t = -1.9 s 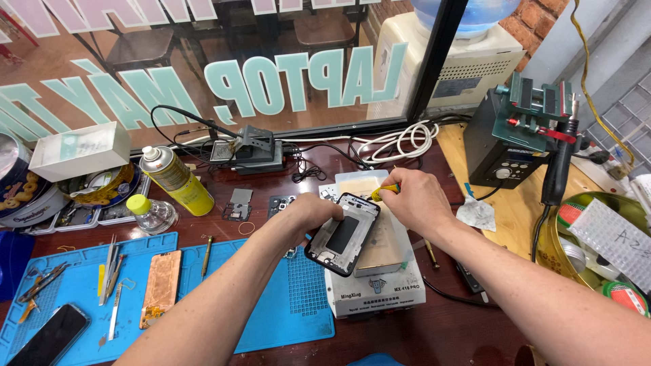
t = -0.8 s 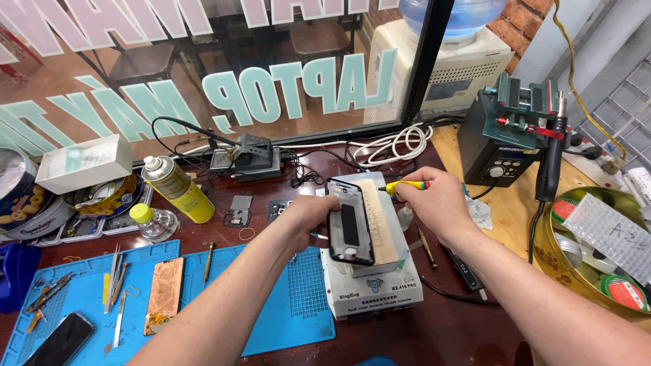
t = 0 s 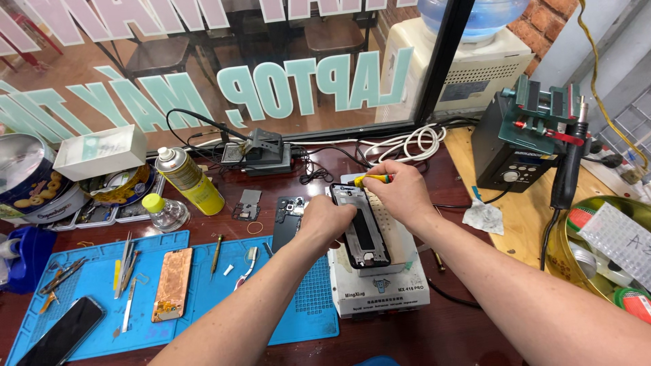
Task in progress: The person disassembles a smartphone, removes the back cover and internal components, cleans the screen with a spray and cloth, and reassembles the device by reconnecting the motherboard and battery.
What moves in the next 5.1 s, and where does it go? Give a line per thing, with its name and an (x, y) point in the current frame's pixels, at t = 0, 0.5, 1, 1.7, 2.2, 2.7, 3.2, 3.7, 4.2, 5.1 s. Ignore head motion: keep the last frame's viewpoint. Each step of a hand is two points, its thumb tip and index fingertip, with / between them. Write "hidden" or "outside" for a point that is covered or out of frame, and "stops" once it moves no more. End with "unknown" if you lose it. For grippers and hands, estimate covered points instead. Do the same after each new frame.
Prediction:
black phone midframe: (362, 228) (362, 228) (362, 229) (366, 227) (366, 227) (363, 207) (362, 203) (362, 204) (347, 184) (345, 186)
yellow glue tube: (372, 180) (364, 178) (373, 179) (387, 190) (393, 206) (396, 201) (400, 205) (409, 223) (417, 198) (407, 197)
left hand: (351, 211)/(343, 220) (351, 210)/(344, 221) (349, 211)/(343, 224) (356, 208)/(346, 219) (357, 209)/(347, 218) (356, 191)/(350, 199) (355, 187)/(347, 195) (354, 187)/(346, 196) (338, 185)/(333, 179) (339, 186)/(331, 182)
right hand: (366, 180)/(369, 176) (359, 179)/(362, 175) (368, 178)/(371, 173) (384, 189)/(386, 186) (391, 206)/(394, 205) (391, 201)/(395, 200) (397, 205)/(399, 202) (409, 223)/(411, 220) (411, 197)/(415, 194) (402, 198)/(406, 196)

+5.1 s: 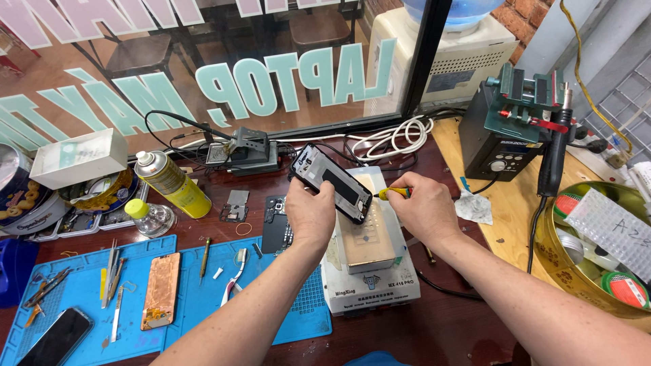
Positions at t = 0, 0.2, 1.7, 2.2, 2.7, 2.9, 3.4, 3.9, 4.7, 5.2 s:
black phone midframe: (332, 183) (332, 184) (353, 229) (354, 231) (338, 247) stops
yellow glue tube: (395, 192) (392, 193) (421, 186) (413, 183) (330, 196) (288, 212) (210, 251) (221, 264) (241, 222) (257, 220)
small white glue cap: hidden hidden hidden hidden hidden hidden hidden hidden (248, 200) (278, 174)
left hand: (325, 184)/(317, 180) (325, 183)/(318, 178) (345, 214)/(336, 209) (346, 209)/(329, 195) (327, 183)/(337, 188) (286, 193)/(296, 193) (223, 257)/(224, 260) (220, 272)/(219, 268) (253, 192)/(255, 197) (259, 186)/(270, 196)
right hand: (389, 193)/(393, 190) (388, 193)/(392, 191) (415, 183)/(416, 183) (416, 169)/(410, 179) (338, 191)/(330, 186) (319, 206)/(316, 202) (276, 220)/(273, 221) (259, 229)/(258, 228) (248, 214)/(249, 196) (284, 176)/(285, 174)

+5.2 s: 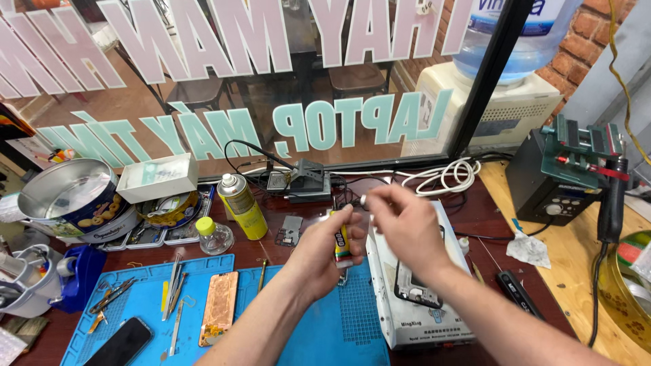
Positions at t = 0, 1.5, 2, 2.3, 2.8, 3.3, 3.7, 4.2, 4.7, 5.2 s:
yellow glue tube: (341, 241) (350, 236) (351, 236) (350, 235) (349, 234) (349, 236) (339, 233) (330, 244) (313, 252) (268, 284)
small white glue cap: (364, 200) (372, 195) (372, 196) (371, 196) (370, 196) (366, 204) (355, 221) (342, 238) (323, 244) (271, 272)
left hand: (346, 210)/(353, 219) (361, 223)/(368, 230) (361, 222)/(369, 230) unknown
right hand: (371, 202)/(369, 200) (383, 186)/(380, 187) (382, 187)/(379, 188) (381, 187)/(378, 187) (381, 188)/(377, 188) (371, 194)/(370, 191) (360, 207)/(368, 224) (348, 232)/(357, 249) (326, 235)/(339, 255) (309, 270)/(311, 263)

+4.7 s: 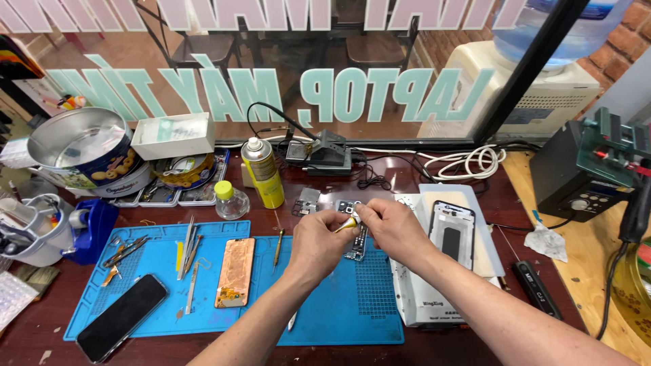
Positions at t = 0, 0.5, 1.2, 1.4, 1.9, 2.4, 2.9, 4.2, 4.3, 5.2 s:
black phone midframe: (452, 236) (452, 236) (452, 236) (452, 236) (452, 236) (452, 236) (454, 242) (473, 177) (474, 177) (456, 176)
yellow glue tube: (347, 224) (284, 253) (279, 260) stops
copper-backed phone screen: (235, 272) (235, 272) (240, 268) (239, 269) (298, 212) (482, 179) (516, 181) (551, 180) (554, 179) (511, 143)
small white glue cap: (356, 217) (287, 241) (283, 245) (283, 245) (283, 245) (283, 245) (283, 245) (283, 245) (283, 245) hidden
left hand: (356, 231)/(348, 222) (283, 260)/(282, 254) (255, 266)/(229, 249) (258, 265)/(225, 249) (304, 195)/(295, 194) (460, 160)/(417, 147) (469, 300)/(427, 223) (486, 189)/(447, 130) (487, 188)/(445, 129) (427, 139)/(440, 141)
right hand: (356, 208)/(366, 229) (334, 242)/(334, 235) (322, 245)/(321, 245) (324, 245)/(322, 245) (352, 217)/(350, 216) (474, 191)/(444, 184) (523, 171)/(477, 184) (554, 185)/(516, 185) (553, 186)/(518, 184) (487, 186)/(475, 159)

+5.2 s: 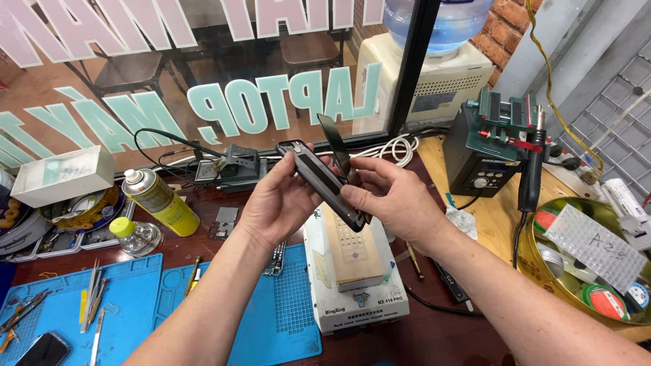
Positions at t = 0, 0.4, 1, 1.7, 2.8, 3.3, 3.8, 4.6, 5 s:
black phone midframe: (321, 185) (333, 188) (337, 190) (338, 194) (341, 202) (340, 202) (340, 201) stops
copper-backed phone screen: (338, 151) (338, 157) (339, 163) (335, 167) (336, 179) (336, 181) (337, 182) (341, 192) (345, 191)
left hand: (288, 151)/(311, 149) (303, 153)/(322, 153) (307, 152)/(325, 160) (310, 155)/(331, 163) (319, 162)/(333, 167) (317, 163)/(332, 166) (319, 163)/(333, 168) (314, 159)/(334, 164) (319, 158)/(338, 167)
right hand: (346, 192)/(345, 163) (351, 199)/(349, 174) (350, 202)/(350, 180) (348, 213)/(349, 183) (348, 221)/(345, 190) (348, 224)/(346, 189) (346, 224)/(346, 189) (344, 217)/(343, 187) (347, 217)/(351, 183)

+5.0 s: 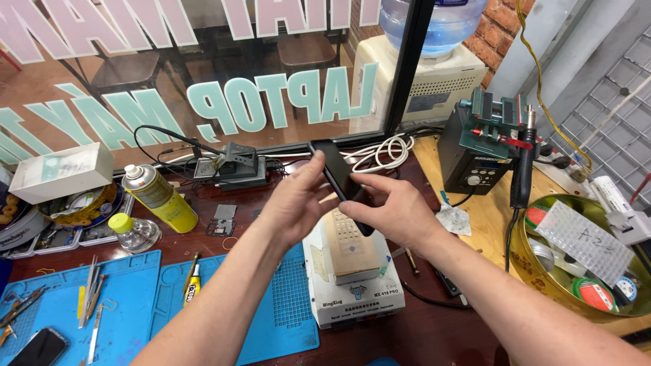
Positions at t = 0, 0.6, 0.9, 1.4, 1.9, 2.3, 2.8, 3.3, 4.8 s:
black phone midframe: (339, 190) (346, 192) (345, 191) (337, 180) (345, 175) (346, 181) (349, 185) (345, 181) (338, 162)
copper-backed phone screen: (343, 185) (346, 192) (345, 191) (337, 180) (345, 175) (346, 181) (349, 183) (345, 181) (338, 162)
crumpled white wipe: (454, 220) (454, 220) (454, 220) (454, 220) (454, 220) (454, 220) (454, 220) (454, 220) (399, 162)
left hand: (317, 153)/(336, 162) (333, 179)/(337, 165) (331, 178)/(333, 164) (325, 172)/(325, 156) (336, 171)/(339, 165) (340, 176)/(345, 174) (343, 186)/(343, 188) (344, 193)/(343, 188) (333, 159)/(339, 155)
right hand: (344, 210)/(348, 178) (369, 182)/(363, 180) (367, 185)/(360, 185) (363, 186)/(356, 182) (371, 172)/(362, 181) (367, 179)/(361, 183) (371, 179)/(363, 193) (362, 190)/(357, 184) (409, 155)/(403, 152)

